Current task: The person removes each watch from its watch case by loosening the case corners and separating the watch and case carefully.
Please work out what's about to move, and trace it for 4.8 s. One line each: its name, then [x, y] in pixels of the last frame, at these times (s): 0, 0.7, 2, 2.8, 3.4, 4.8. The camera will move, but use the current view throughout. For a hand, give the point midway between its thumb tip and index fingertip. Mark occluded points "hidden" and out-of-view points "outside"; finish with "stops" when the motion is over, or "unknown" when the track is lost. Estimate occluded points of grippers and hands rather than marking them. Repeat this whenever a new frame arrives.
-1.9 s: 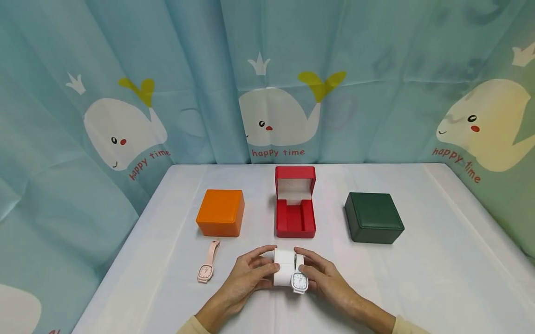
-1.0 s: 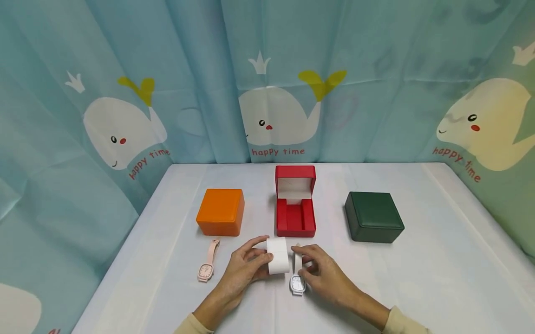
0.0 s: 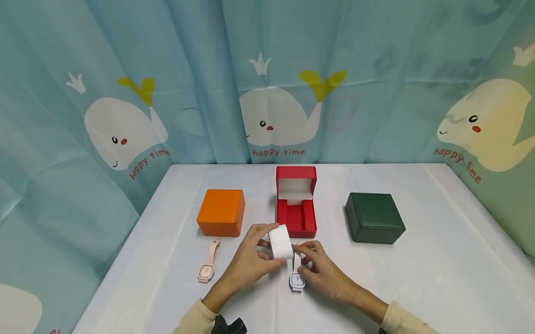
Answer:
white watch cushion: [281, 242] [280, 229] [294, 214] stops
left hand: [282, 243] [277, 231] [292, 214] [297, 214] [295, 214] [279, 216]
right hand: [293, 259] [296, 255] [310, 226] [310, 228] [311, 228] [312, 216]

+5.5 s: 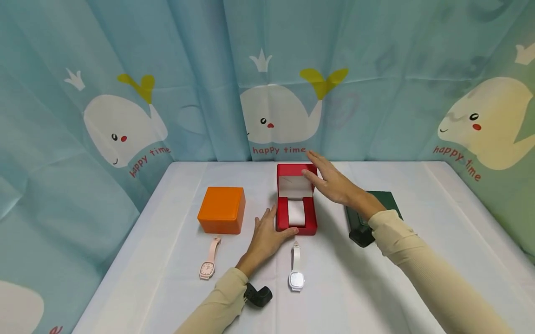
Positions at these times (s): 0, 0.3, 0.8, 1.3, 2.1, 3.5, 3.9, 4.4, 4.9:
right hand: [304, 164] [302, 169] [303, 174] [303, 176] [303, 186] [305, 196] [305, 201] [306, 206] [307, 211]

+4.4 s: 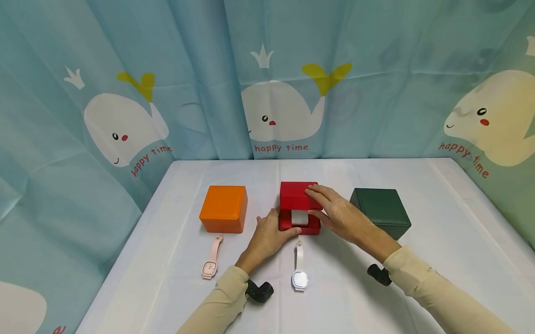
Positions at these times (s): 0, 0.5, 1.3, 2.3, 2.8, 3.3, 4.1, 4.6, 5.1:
left hand: [292, 218] [293, 219] [292, 219] [290, 215] [290, 217] [300, 212] [368, 229] stops
right hand: [309, 204] [310, 210] [308, 220] [310, 223] [311, 225] [340, 218] [391, 203] [382, 212] [383, 212]

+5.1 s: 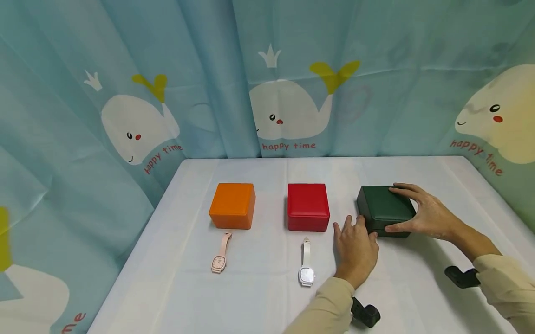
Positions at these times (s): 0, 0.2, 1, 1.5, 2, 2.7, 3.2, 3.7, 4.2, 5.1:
green watch box: [385, 211] [386, 211] [386, 210] [387, 209] [386, 203] [384, 199] stops
right hand: [390, 210] [390, 208] [391, 200] [390, 192] [394, 177] [396, 168] [393, 169] [396, 168] [409, 167] [388, 212]

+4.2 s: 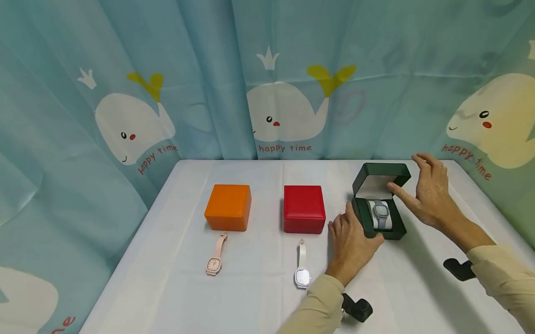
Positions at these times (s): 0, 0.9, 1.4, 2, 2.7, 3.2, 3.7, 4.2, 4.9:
blue-gray wristwatch: [381, 213] [381, 213] [382, 214] [383, 215] [388, 218] [391, 218] [390, 232] [388, 248] [383, 254]
white watch cushion: [378, 215] [378, 215] [378, 215] [378, 213] [382, 213] [384, 213] [384, 231] [381, 250] [375, 254]
left hand: [367, 218] [373, 227] [374, 228] [377, 230] [377, 230] [373, 222] [378, 234] [378, 246] [371, 250]
right hand: [403, 169] [382, 214] [380, 214] [380, 214] [386, 216] [385, 218] [384, 234] [373, 250] [368, 254]

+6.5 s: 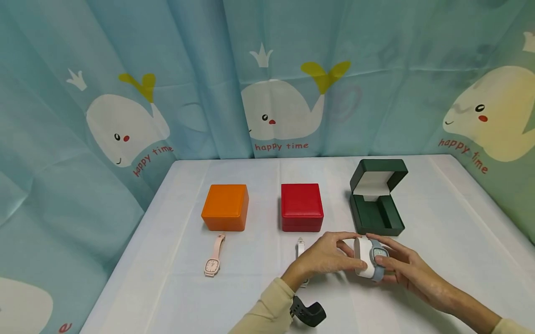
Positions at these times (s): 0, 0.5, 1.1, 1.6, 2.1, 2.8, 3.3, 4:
blue-gray wristwatch: [380, 258] [381, 258] [381, 259] [389, 263] [391, 263] [391, 267] [394, 270] [395, 271]
white watch cushion: [366, 257] [366, 257] [365, 258] [368, 262] [362, 252] [359, 248] [358, 246] [361, 228]
left hand: [364, 252] [364, 252] [363, 253] [364, 256] [356, 246] [354, 243] [359, 241] [361, 224]
right hand: [373, 247] [376, 248] [379, 247] [381, 248] [384, 251] [384, 259] [389, 261] [397, 243]

